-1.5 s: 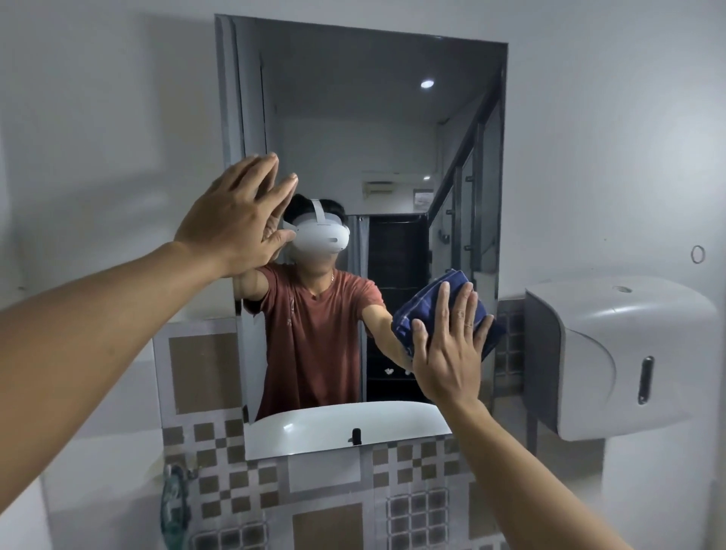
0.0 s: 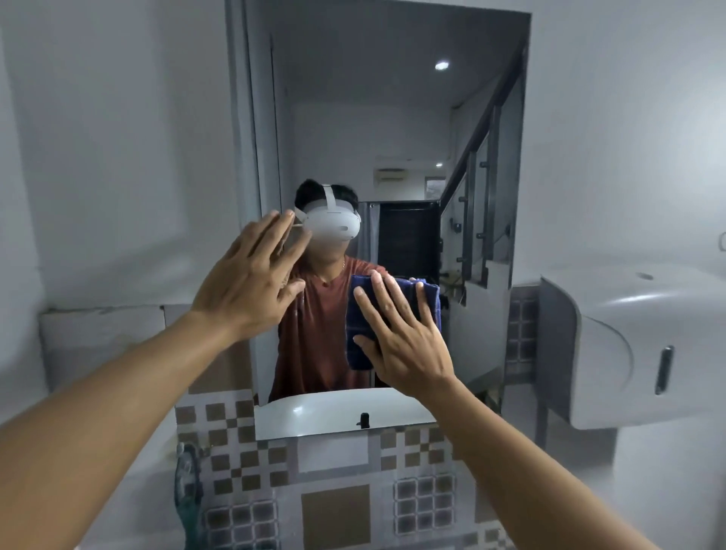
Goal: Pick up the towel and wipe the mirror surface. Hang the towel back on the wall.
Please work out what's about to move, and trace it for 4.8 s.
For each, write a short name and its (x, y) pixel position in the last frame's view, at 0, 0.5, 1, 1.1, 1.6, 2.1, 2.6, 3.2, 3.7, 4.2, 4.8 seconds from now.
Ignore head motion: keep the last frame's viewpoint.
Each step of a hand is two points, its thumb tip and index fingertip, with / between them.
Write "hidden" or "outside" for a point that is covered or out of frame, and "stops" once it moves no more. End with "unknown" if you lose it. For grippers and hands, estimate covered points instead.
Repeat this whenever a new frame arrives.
dark blue plaid towel: (392, 321) (468, 318) (431, 357) (407, 354) (296, 377) (409, 364) (472, 391) (382, 409) (310, 413) (258, 453) (236, 453)
left hand: (300, 282)/(300, 227) (300, 272)/(300, 224) (305, 282)/(305, 225) (304, 282)/(305, 225) (304, 280)/(304, 225) (304, 289)/(301, 239) (302, 311)/(303, 251) (289, 288)/(291, 240) (288, 289)/(291, 242) (280, 291)/(289, 252) (211, 461)/(224, 441)
right hand: (362, 332)/(365, 288) (454, 315)/(479, 281) (406, 360)/(426, 323) (378, 360)/(396, 319) (268, 393)/(262, 352) (383, 373)/(392, 330) (451, 393)/(479, 356) (351, 433)/(348, 387) (297, 437)/(273, 405) (245, 477)/(226, 459) (231, 413)/(235, 367)

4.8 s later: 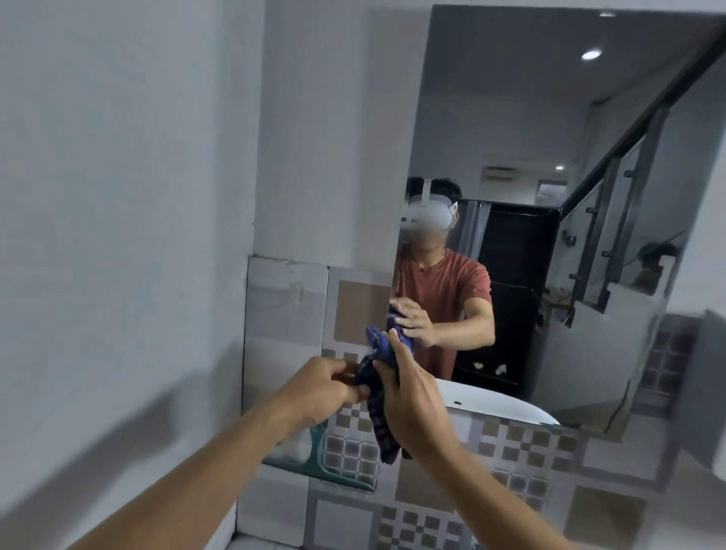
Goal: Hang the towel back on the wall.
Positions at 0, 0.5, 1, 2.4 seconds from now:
dark blue plaid towel: (382, 391) (327, 371) (317, 368) (295, 309)
left hand: (365, 392)/(374, 380) (316, 334)/(337, 332) (292, 345)/(310, 331) (281, 286)/(289, 282)
right hand: (382, 360)/(386, 326) (351, 365)/(366, 311) (334, 335)/(336, 336) (303, 290)/(293, 277)

